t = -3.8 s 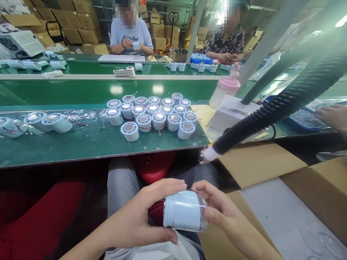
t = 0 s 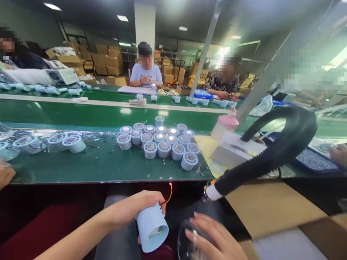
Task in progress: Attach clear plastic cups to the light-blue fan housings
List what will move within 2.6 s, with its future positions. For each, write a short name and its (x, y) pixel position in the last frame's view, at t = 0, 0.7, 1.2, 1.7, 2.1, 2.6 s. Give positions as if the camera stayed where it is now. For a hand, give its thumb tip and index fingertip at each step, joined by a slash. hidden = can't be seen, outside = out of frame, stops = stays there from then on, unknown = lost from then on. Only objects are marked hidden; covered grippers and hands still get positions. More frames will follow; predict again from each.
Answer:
light-blue fan housing: (152, 227) (181, 233) (181, 233) (182, 237) (183, 238) (185, 242)
clear plastic cup: (192, 242) (192, 235) (189, 235) (191, 239) (191, 241) (193, 245)
left hand: (160, 197)/(161, 214) outside/(187, 217) outside/(183, 208) outside/(186, 213) outside/(188, 217) outside/(187, 219)
right hand: (188, 248)/(184, 226) (197, 218)/(204, 242) outside/(190, 228) outside/(191, 224) (202, 248)/(192, 227) (202, 237)/(195, 235)

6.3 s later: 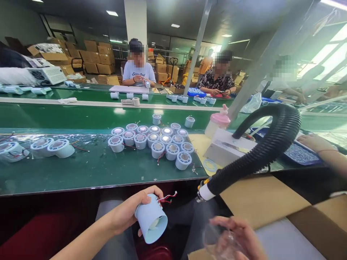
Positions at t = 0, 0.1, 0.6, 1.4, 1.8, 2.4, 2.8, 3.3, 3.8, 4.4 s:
light-blue fan housing: (151, 219) (155, 229) (159, 235) (169, 228) (172, 237) (174, 240) (175, 236) (193, 208) (193, 206) (187, 221)
clear plastic cup: hidden (203, 247) (182, 224) (178, 230) (182, 240) (184, 244) (184, 241) (196, 216) (194, 210) (206, 230)
left hand: (155, 198)/(160, 203) (163, 203)/(165, 213) (168, 229)/(172, 229) (172, 252)/(177, 209) outside/(179, 211) outside/(180, 215) outside/(177, 204) (192, 209)/(190, 188) (188, 214)/(188, 189) (179, 234)/(197, 213)

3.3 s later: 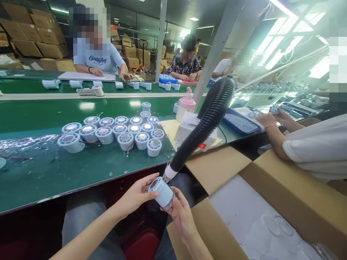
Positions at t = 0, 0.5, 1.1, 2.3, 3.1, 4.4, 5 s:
light-blue fan housing: (161, 192) (158, 190) (146, 207) (143, 215) (154, 225) (154, 237) (150, 227)
clear plastic cup: (166, 198) (164, 193) (172, 208) (164, 217) (161, 227) (163, 237) (158, 227)
left hand: (161, 193)/(162, 174) (156, 199)/(158, 176) (146, 220)/(161, 196) (140, 227)/(156, 191) (148, 259)/(156, 198) outside/(158, 212) (145, 257)/(154, 204)
right hand: (174, 197)/(170, 189) (171, 194)/(168, 185) (182, 192)/(170, 195) (172, 217)/(164, 198) (164, 247)/(163, 213) (168, 211)/(164, 221) (174, 211)/(156, 219)

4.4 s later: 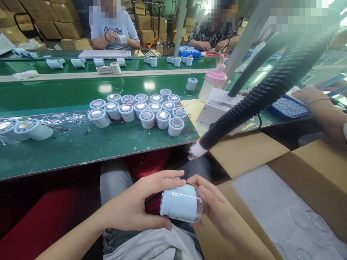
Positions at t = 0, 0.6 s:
light-blue fan housing: (179, 203) (176, 194)
clear plastic cup: (188, 204) (184, 196)
left hand: (168, 229)/(185, 183) (172, 217)/(178, 176)
right hand: (195, 184)/(187, 192) (201, 184)/(179, 189)

